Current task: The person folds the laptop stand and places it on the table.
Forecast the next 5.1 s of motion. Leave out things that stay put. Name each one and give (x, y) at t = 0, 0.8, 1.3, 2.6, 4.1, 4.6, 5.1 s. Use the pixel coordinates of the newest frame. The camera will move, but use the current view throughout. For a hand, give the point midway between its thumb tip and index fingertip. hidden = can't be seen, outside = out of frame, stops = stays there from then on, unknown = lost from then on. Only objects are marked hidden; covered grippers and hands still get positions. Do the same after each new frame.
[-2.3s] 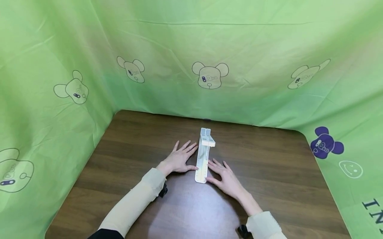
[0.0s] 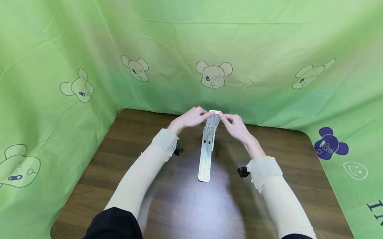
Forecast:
left hand: (223, 116) (223, 114) (222, 115) (215, 135) (216, 129) (216, 129) (214, 125)
right hand: (228, 115) (228, 115) (232, 115) (224, 141) (223, 132) (223, 132) (230, 124)

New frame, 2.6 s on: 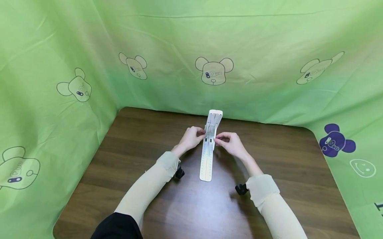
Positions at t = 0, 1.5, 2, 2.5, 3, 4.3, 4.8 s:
white folding laptop stand: (209, 144) (208, 144) (208, 143) (208, 143) (208, 144) (208, 151) (208, 152)
left hand: (216, 134) (218, 127) (217, 127) (215, 124) (222, 119) (218, 140) (216, 152)
right hand: (225, 139) (225, 130) (225, 130) (232, 122) (229, 119) (226, 143) (222, 154)

